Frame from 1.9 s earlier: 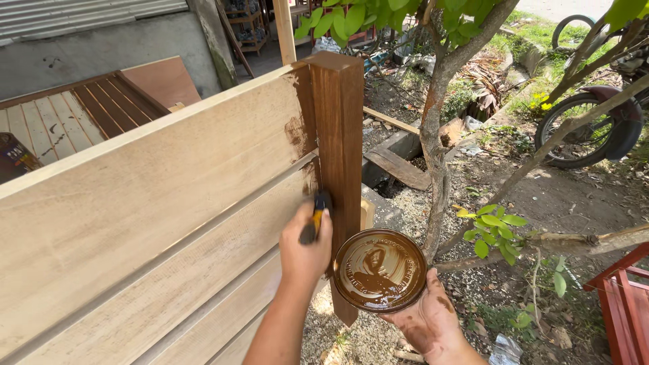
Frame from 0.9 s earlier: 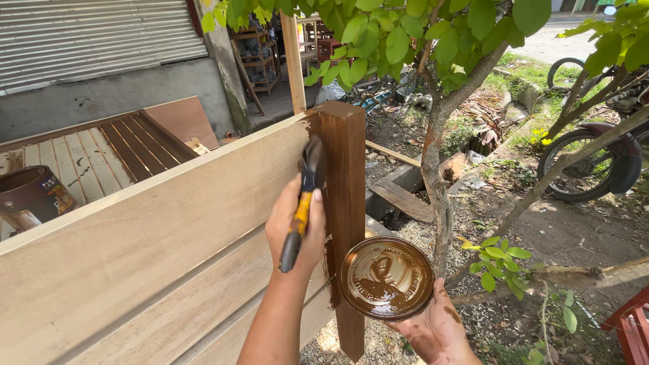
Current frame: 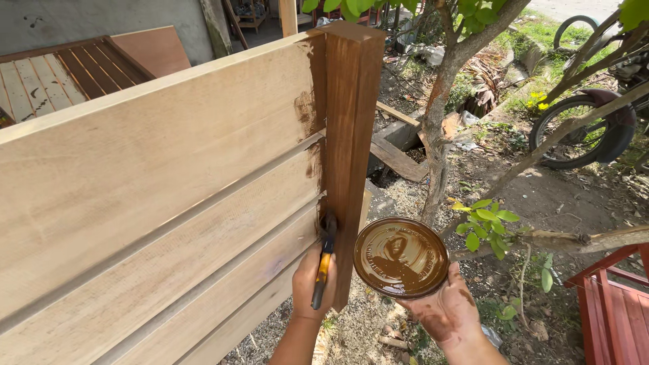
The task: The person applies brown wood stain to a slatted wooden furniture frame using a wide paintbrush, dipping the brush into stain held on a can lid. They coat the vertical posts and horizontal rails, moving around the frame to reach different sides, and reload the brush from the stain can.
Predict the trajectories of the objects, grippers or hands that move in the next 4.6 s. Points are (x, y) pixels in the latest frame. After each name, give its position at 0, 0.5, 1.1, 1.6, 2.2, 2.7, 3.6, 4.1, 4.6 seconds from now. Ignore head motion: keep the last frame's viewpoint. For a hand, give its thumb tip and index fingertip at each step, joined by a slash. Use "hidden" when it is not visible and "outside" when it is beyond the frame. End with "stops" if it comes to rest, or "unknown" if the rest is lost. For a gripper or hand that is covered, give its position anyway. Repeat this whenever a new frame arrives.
wide paintbrush with yellow and grey handle: (326, 259) (307, 231) (340, 210) (327, 74) (341, 258) (345, 311) (318, 338) (293, 327) (302, 301)
round stain can lid: (401, 258) (410, 262) (407, 246) (410, 242) (419, 272) (407, 305) (400, 333) (395, 337) (387, 334)
left hand: (334, 249)/(327, 240) (311, 211)/(313, 217) (352, 211)/(342, 208) (353, 71)/(347, 67) (347, 261)/(342, 249) (352, 307)/(347, 294) (317, 327)/(318, 334) (291, 316)/(295, 320) (302, 287)/(305, 292)
right hand: (452, 257)/(423, 247) (465, 271)/(424, 253) (463, 256)/(421, 239) (471, 253)/(427, 232) (475, 285)/(440, 264) (450, 306)/(425, 297) (435, 326)/(413, 324) (433, 332)/(409, 334) (431, 328)/(405, 329)

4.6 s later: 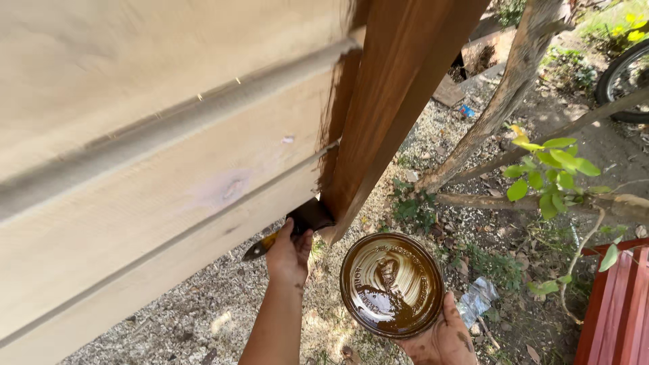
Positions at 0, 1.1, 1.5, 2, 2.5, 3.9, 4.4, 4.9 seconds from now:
wide paintbrush with yellow and grey handle: (288, 228) (226, 267) (116, 330) outside hidden hidden outside outside
round stain can lid: (391, 285) (354, 268) (295, 274) outside hidden outside outside outside
left hand: (291, 211)/(295, 217) (242, 252)/(262, 206) (18, 337)/(110, 284) outside unknown
right hand: (453, 292)/(417, 283) (447, 276)/(379, 249) (386, 259)/(322, 254) outside outside outside outside outside

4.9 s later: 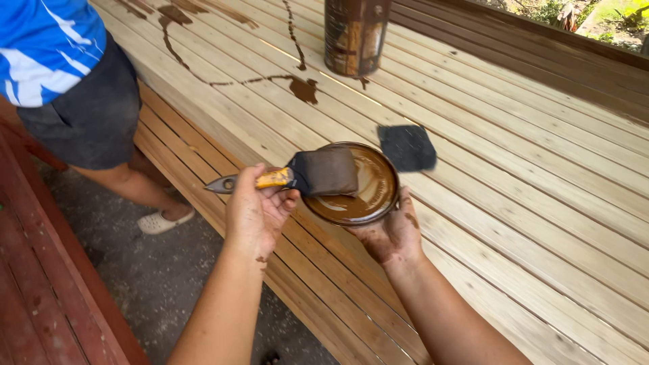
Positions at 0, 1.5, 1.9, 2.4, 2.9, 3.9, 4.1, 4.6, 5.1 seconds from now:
wide paintbrush with yellow and grey handle: (286, 177) (369, 7) (361, 0) outside outside (324, 11) outside outside outside
round stain can lid: (350, 184) (362, 102) (354, 104) (359, 97) (354, 80) (358, 83) (358, 75) (358, 80) (353, 86)
left hand: (259, 165)/(279, 172) (373, 2)/(373, 4) (373, 47)/(383, 46) (371, 48)/(378, 50) outside (322, 1)/(327, 8) outside outside (368, 58)/(370, 59)
right hand: (402, 184)/(363, 172) (403, 115)/(381, 101) (393, 118)/(371, 104) (398, 105)/(376, 97) (390, 90)/(368, 80) (394, 97)/(375, 81) (397, 90)/(376, 74) (398, 95)/(375, 81) (393, 103)/(369, 84)

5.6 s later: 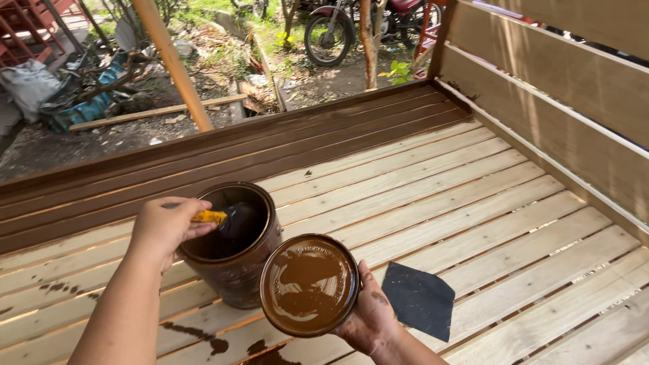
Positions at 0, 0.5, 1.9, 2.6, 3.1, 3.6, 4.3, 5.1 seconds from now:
wide paintbrush with yellow and grey handle: (215, 217) (198, 260) (181, 242) (209, 228) (225, 221) (178, 231) (337, 284) outside
round stain can lid: (309, 285) (308, 285) (305, 276) (313, 278) (313, 274) (309, 274) (366, 290) outside
left hand: (200, 203)/(207, 206) (139, 259)/(158, 258) (122, 253)/(141, 258) (258, 235)/(254, 228) (226, 202)/(224, 208) (131, 248)/(152, 247) (321, 278)/(325, 284) outside
right hand: (366, 262)/(321, 266) (367, 262)/(320, 270) (363, 257)/(315, 262) (370, 260)/(325, 267) (371, 258)/(325, 264) (366, 256)/(320, 261) (437, 285)/(380, 273) outside

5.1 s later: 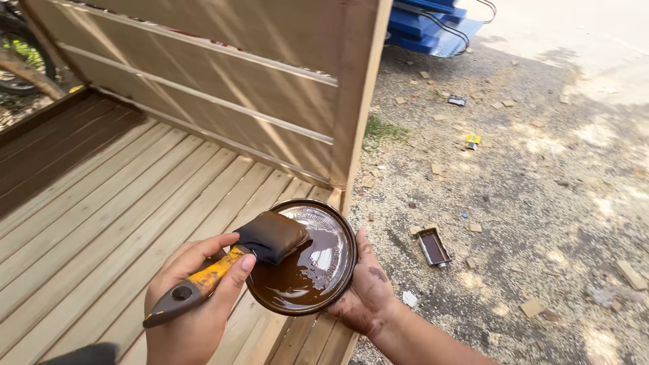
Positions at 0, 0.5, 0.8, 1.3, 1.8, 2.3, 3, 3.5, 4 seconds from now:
wide paintbrush with yellow and grey handle: (233, 262) (368, 201) (450, 178) (474, 124) (434, 78) (361, 44) (275, 31) (257, 17) (221, 11)
round stain can lid: (300, 258) (401, 222) (455, 199) (470, 166) (426, 106) (360, 79) (290, 63) (255, 56) (222, 47)
left hand: (247, 264)/(232, 244) (379, 205)/(374, 188) (457, 187)/(462, 169) (481, 129)/(482, 119) (439, 82)/(440, 73) (365, 41)/(357, 39) (275, 28)/(274, 28) (262, 15)/(259, 15) (223, 4)/(207, 5)
right hand: (364, 229)/(310, 238) (463, 222)/(412, 209) (512, 201)/(466, 188) (517, 165)/(483, 159) (460, 100)/(430, 95) (383, 63)/(362, 73) (307, 46)/(292, 57) (264, 40)/(251, 50) (228, 31)/(218, 44)

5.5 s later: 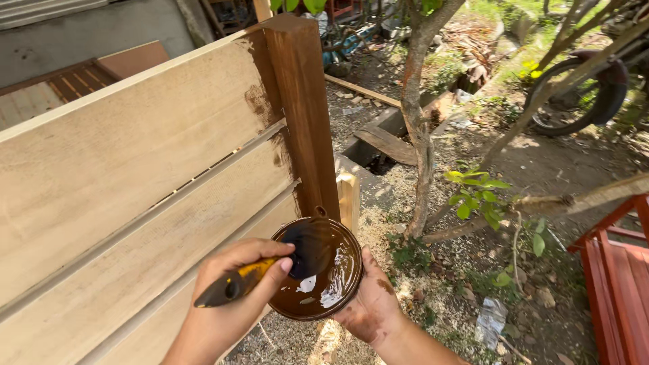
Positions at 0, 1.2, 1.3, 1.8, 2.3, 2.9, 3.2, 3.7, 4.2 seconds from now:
wide paintbrush with yellow and grey handle: (272, 266) (216, 112) (224, 109) (19, 244) outside outside outside outside outside
round stain can lid: (310, 269) (269, 217) (265, 220) (214, 258) (134, 314) outside outside outside outside
left hand: (288, 263)/(290, 252) (234, 115)/(233, 97) (237, 116)/(238, 100) (47, 246)/(32, 232) outside outside outside outside outside
right hand: (368, 249)/(326, 252) (329, 188)/(285, 196) (325, 192)/(281, 200) (276, 219)/(230, 234) (204, 261)/(150, 285) (151, 291)/(83, 336) (159, 299)/(95, 345) (185, 296)/(126, 344) (195, 292)/(139, 348)

